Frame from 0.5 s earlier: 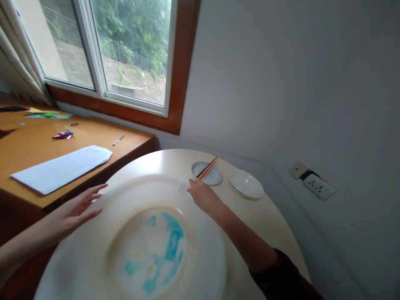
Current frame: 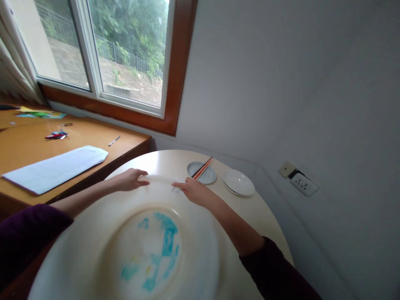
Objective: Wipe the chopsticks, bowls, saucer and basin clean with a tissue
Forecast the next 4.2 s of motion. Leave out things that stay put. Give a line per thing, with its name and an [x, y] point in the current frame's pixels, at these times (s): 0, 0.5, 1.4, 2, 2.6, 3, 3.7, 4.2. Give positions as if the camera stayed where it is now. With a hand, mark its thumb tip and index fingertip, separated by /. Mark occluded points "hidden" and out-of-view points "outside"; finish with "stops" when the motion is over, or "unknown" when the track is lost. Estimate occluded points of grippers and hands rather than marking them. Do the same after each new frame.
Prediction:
translucent white plastic basin with blue print: [136, 248] [118, 240] [122, 232] [124, 224] [128, 221] [128, 217] [128, 212] [129, 213]
white tissue: [177, 189] [184, 194] [184, 220] [145, 268] [156, 257] [179, 236] [149, 249] [124, 261]
left hand: [151, 182]/[148, 181] [127, 175]/[123, 174] [122, 179]/[125, 171] unknown
right hand: [182, 188]/[172, 185] [187, 199]/[182, 201] [192, 211]/[181, 216] [153, 260]/[158, 261] [171, 234]/[161, 231] [183, 200]/[179, 211] [177, 196]/[182, 208] [169, 212]/[173, 223]

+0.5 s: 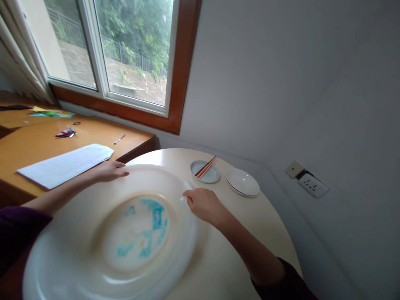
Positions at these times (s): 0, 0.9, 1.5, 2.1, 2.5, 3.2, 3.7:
translucent white plastic basin with blue print: [122, 235] [126, 228] [127, 220] [130, 216] [131, 213] [131, 208] [131, 209]
white tissue: [186, 192] [186, 218] [147, 264] [157, 253] [181, 233] [151, 245] [126, 256]
right hand: [189, 197]/[185, 199] [194, 209]/[183, 214] [155, 256]/[160, 257] [172, 230]/[162, 228] [185, 197]/[181, 209] [179, 194]/[184, 206] [171, 209]/[175, 220]

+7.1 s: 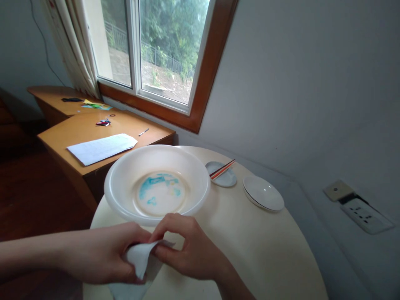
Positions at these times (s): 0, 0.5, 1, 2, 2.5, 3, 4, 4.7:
translucent white plastic basin with blue print: [157, 186] [157, 186] [158, 183] [162, 172] [143, 181] [148, 175] [154, 169] [159, 204]
white tissue: [141, 265] [217, 191] [266, 182] [140, 183] [193, 122] [161, 147] [117, 180] hidden
right hand: [156, 249]/[151, 246] [228, 179]/[224, 175] [283, 179]/[283, 177] [107, 233]/[105, 191] [197, 124]/[179, 117] [211, 157]/[201, 160] [94, 219]/[107, 185] [190, 131]/[183, 144]

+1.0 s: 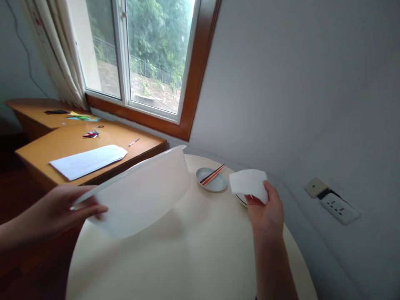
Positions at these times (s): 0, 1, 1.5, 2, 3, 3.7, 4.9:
translucent white plastic basin with blue print: [148, 193] [149, 182] [130, 192] [136, 186] [143, 179] [148, 214] [150, 221]
white tissue: [249, 184] [128, 195] [176, 136] [148, 158] [105, 193] hidden [142, 187]
right hand: [262, 181]/[262, 178] [93, 248]/[92, 205] [178, 137]/[163, 131] [198, 164]/[190, 168] [80, 236]/[95, 199] [177, 141]/[172, 153] [119, 211]/[129, 185]

